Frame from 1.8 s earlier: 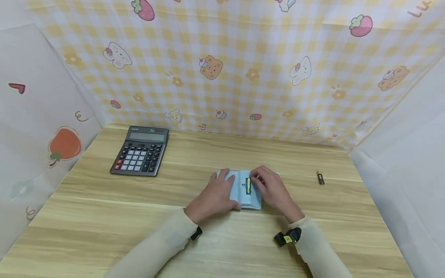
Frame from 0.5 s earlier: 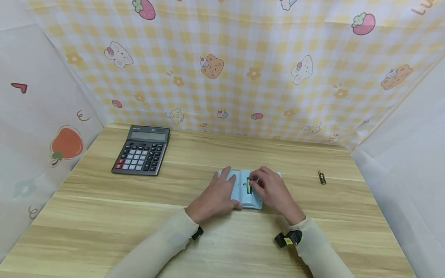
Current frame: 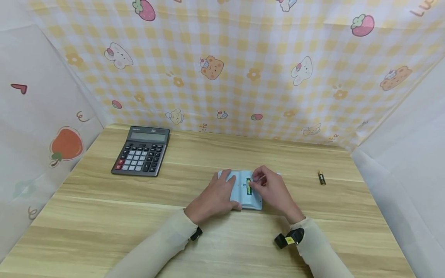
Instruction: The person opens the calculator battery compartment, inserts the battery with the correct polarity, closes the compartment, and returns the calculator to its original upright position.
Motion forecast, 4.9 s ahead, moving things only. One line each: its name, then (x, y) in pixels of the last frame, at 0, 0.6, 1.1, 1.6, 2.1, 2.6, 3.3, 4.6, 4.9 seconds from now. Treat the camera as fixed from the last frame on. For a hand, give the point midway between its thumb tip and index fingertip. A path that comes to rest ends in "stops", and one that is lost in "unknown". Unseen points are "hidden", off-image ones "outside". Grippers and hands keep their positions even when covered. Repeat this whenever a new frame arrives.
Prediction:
light blue battery cover: hidden hidden hidden (279, 178) (279, 180) (277, 180) (267, 182) (252, 185) (252, 185)
right hand: (249, 182) (250, 182) (265, 175) (277, 178) (276, 180) (275, 179) (265, 183) (250, 187) (249, 187)

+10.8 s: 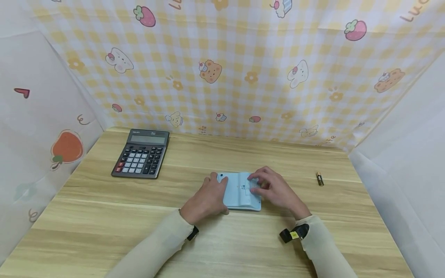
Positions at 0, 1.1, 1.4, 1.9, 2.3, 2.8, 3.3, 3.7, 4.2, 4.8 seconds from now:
light blue calculator: (238, 191) (240, 191) (241, 190) (247, 188) (251, 184) (253, 179) (252, 172) (251, 170) (249, 170) (246, 169)
light blue battery cover: (247, 188) (248, 188) (249, 187) (253, 183) (257, 177) hidden hidden hidden hidden hidden
left hand: (225, 196) (225, 196) (226, 195) (234, 195) (240, 192) (245, 185) (241, 174) (237, 169) (232, 168) (227, 168)
right hand: (248, 186) (254, 180) (257, 176) (263, 174) (268, 171) (271, 167) (271, 165) (269, 163) (266, 165) (265, 165)

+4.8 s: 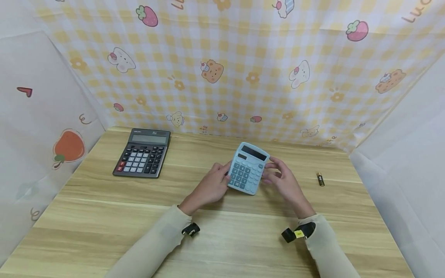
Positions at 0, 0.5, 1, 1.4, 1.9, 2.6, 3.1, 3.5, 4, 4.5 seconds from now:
left hand: (228, 168) (225, 172) (225, 172) (225, 173) (224, 174) (223, 174) (225, 176) (230, 173) (233, 171) (236, 174)

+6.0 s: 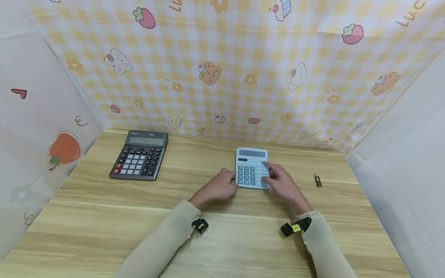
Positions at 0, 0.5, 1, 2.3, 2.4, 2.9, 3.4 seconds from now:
left hand: (235, 177) (235, 177) (235, 177) (209, 168) (200, 165) (156, 155) (121, 152)
right hand: (261, 170) (262, 169) (262, 169) (254, 166) (248, 166) (218, 167) (195, 165)

